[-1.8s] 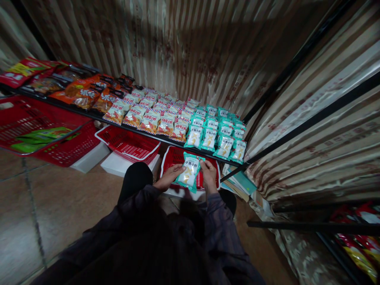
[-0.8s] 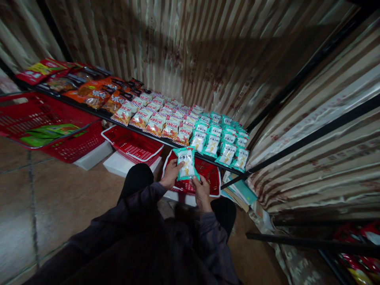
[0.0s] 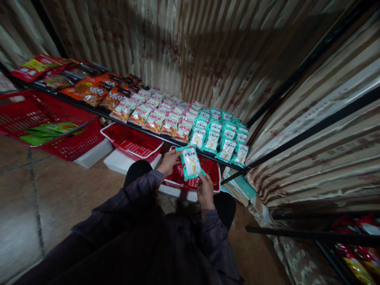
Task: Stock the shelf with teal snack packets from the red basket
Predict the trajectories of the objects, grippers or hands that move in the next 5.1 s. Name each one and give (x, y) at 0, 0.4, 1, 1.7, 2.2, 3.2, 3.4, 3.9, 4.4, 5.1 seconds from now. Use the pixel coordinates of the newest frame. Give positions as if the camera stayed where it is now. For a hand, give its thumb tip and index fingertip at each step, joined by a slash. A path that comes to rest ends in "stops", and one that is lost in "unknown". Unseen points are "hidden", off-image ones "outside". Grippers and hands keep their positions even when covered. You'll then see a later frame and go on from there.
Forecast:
teal snack packet: (191, 162) (191, 162) (190, 164) (199, 166) (196, 166) (190, 167) stops
right hand: (199, 173)/(200, 173) (199, 174)/(202, 167) (196, 177)/(193, 167) (211, 172)/(206, 173) unknown

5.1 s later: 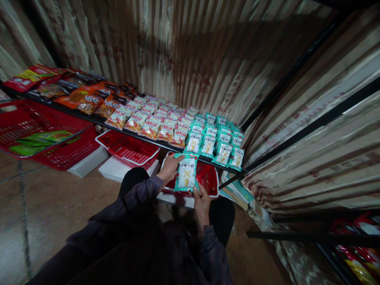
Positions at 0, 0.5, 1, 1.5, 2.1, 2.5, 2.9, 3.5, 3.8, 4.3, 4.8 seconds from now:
teal snack packet: (187, 173) (191, 171) (189, 172) (189, 178) (190, 179) (188, 177) (182, 175) (182, 177) (180, 177) (178, 170) (186, 170)
left hand: (188, 155)/(184, 157) (192, 162)/(190, 165) (191, 162)/(188, 163) (192, 170)/(190, 169) (191, 169)/(189, 172) (188, 166)/(186, 170) (180, 163)/(179, 169) (182, 168)/(180, 172) (180, 168)/(178, 173) (177, 160)/(178, 161) (188, 164)/(186, 165)
right hand: (195, 187)/(195, 181) (197, 185)/(198, 180) (197, 185)/(198, 178) (202, 169)/(199, 169) (202, 169)/(200, 169) (201, 170)/(199, 166) (188, 182)/(188, 177) (187, 183)/(188, 179) (186, 183)/(185, 181) (183, 177)/(185, 174) (188, 172)/(192, 169)

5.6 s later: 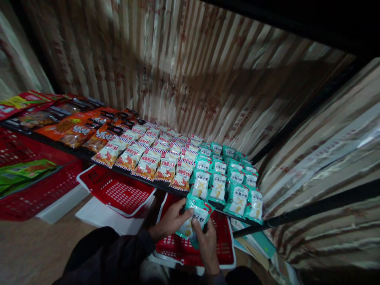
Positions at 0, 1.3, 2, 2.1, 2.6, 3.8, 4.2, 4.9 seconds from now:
teal snack packet: (194, 219) (209, 237) (212, 234) (214, 231) (210, 230) (213, 243) (206, 228) (199, 237)
left hand: (195, 211)/(197, 204) (209, 221)/(204, 221) (207, 225)/(205, 217) (211, 234)/(205, 220) (212, 246)/(202, 229) (204, 252)/(198, 242) (202, 247)/(194, 235) (196, 222)/(190, 223)
right hand: (195, 219)/(196, 212) (217, 255)/(215, 237) (219, 257)/(217, 246) (220, 254)/(218, 243) (224, 251)/(222, 236) (238, 226)/(232, 220) (209, 253)/(208, 240) (203, 260)/(203, 248)

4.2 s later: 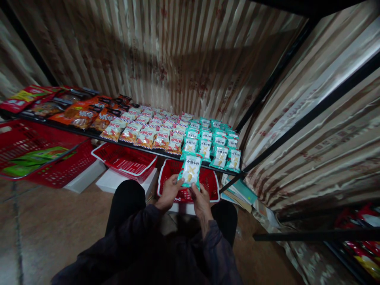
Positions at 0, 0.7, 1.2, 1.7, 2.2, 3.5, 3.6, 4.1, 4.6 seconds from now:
teal snack packet: (191, 171) (187, 178) (186, 179) (187, 177) (191, 175) (187, 171) (187, 172) (190, 177) (188, 179)
left hand: (187, 178)/(183, 177) (183, 167)/(180, 170) (180, 169)/(175, 173) (181, 167)/(177, 171) (182, 166)/(175, 165) (181, 158)/(178, 162) (180, 159)/(178, 162) (182, 160)/(181, 161) (185, 161)/(183, 163)
right hand: (193, 183)/(194, 180) (190, 190)/(192, 187) (193, 189)/(196, 188) (193, 187)/(193, 186) (197, 187)/(197, 187) (198, 193)/(197, 186) (198, 189)/(201, 185) (195, 188)/(198, 191) (195, 189)/(198, 193)

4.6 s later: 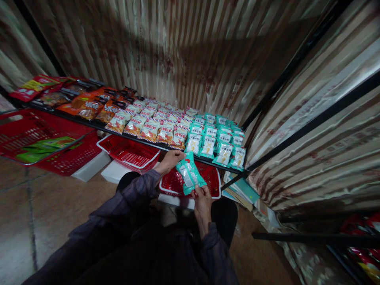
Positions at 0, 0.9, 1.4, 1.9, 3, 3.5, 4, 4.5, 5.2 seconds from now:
teal snack packet: (190, 174) (188, 176) (206, 171) (208, 152) (209, 150) (210, 150) (210, 147) (209, 146) (209, 144)
left hand: (188, 155)/(185, 158) (186, 159)/(185, 162) (199, 159)/(196, 160) (204, 159)/(202, 150) (204, 158)/(203, 149) (205, 158)/(204, 149) (205, 157)/(206, 148) (207, 154)/(205, 145) (208, 145)/(202, 136)
right hand: (197, 184)/(199, 188) (180, 191)/(191, 175) (207, 177)/(208, 169) (213, 158)/(216, 152) (207, 158)/(214, 149) (206, 159)/(213, 149) (206, 157)/(212, 148) (206, 155)/(212, 145) (204, 154)/(212, 146)

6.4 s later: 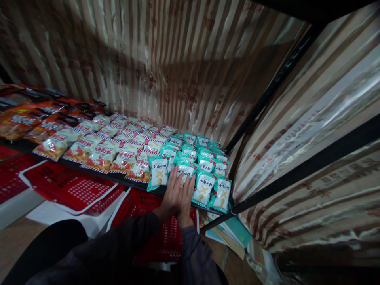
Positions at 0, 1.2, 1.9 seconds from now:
right hand: (182, 189)/(189, 177) (205, 185)/(221, 179) (205, 183)/(218, 178)

